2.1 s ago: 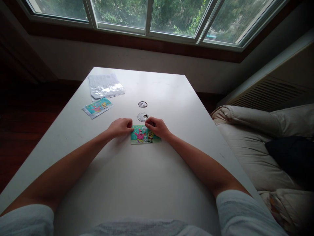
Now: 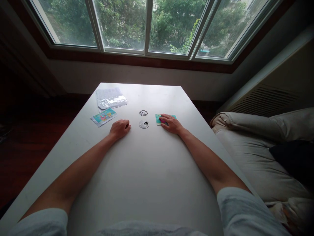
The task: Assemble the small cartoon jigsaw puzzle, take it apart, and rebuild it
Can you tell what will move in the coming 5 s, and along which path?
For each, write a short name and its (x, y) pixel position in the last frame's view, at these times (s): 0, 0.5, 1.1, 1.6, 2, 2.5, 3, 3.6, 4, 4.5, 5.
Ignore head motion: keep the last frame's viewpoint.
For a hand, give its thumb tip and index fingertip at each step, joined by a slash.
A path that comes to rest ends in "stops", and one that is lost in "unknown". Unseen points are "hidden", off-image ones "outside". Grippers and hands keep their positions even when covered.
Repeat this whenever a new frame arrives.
left hand: (130, 126)/(128, 128) (141, 137)/(142, 124) unknown
right hand: (162, 124)/(159, 118) (147, 142)/(145, 130) stops

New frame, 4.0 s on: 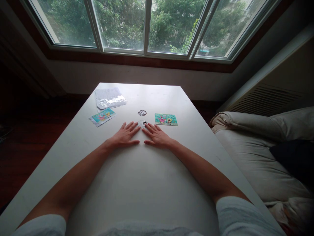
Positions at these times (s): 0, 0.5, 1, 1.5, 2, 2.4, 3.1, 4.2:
small cartoon jigsaw puzzle: (166, 119) (166, 119) (166, 119) (166, 119) (166, 119) (166, 119) (163, 119) (158, 120)

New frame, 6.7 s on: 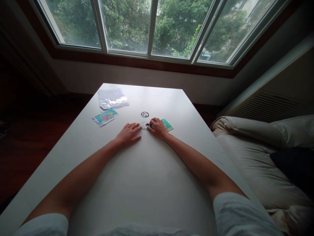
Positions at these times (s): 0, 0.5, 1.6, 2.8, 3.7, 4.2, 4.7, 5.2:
small cartoon jigsaw puzzle: (161, 125) (162, 128) (160, 127) (148, 131) (145, 132) (145, 131) (141, 130) (135, 130)
left hand: (140, 137)/(143, 127) (140, 137)/(142, 128) (140, 138)/(142, 128) (139, 134)/(139, 128) (141, 139)/(140, 127) (139, 136)/(139, 124) (137, 132)/(137, 119) (132, 126)/(133, 121)
right hand: (148, 128)/(150, 127) (148, 128)/(148, 127) (145, 125)/(146, 126) (143, 116)/(139, 120) (146, 126)/(148, 125) (145, 125)/(147, 124) (142, 123)/(143, 124) (138, 122)/(138, 123)

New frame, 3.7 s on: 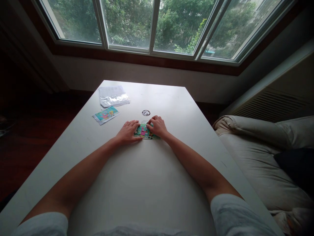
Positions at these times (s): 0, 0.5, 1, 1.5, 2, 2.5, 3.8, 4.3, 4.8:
small cartoon jigsaw puzzle: (146, 131) (146, 130) (142, 129) (135, 129) (131, 127) stops
left hand: (142, 138)/(141, 126) (140, 135)/(140, 123) (138, 131)/(138, 118) (132, 125)/(134, 119) (129, 119)/(129, 118) (132, 122)/(133, 117) (131, 118)/(132, 119) (132, 120)/(132, 120) (130, 122)/(132, 120)
right hand: (147, 125)/(149, 124) (146, 123)/(148, 123) (143, 122)/(144, 123) (138, 121)/(139, 122) (137, 121)/(135, 119) (138, 119)/(134, 115) (137, 120)/(136, 118) (138, 121)/(136, 119) (137, 121)/(134, 120)

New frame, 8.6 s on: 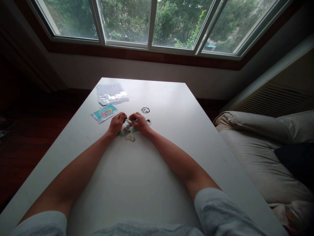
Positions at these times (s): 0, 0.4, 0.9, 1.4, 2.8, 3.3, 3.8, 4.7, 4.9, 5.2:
left hand: (125, 114)/(127, 119) (124, 115)/(125, 119) (125, 116)/(127, 114) (128, 118)/(128, 119) (130, 123)/(131, 123) (130, 121)/(130, 121) (130, 121)/(129, 122) (127, 122)/(125, 122) (126, 128)/(125, 122) (124, 132)/(127, 123)
right hand: (132, 120)/(130, 119) (131, 120)/(131, 120) (130, 118)/(130, 120) (137, 118)/(134, 118) (136, 124)/(134, 123) (133, 124)/(133, 122) (133, 122)/(133, 123) (131, 128)/(131, 125) stops

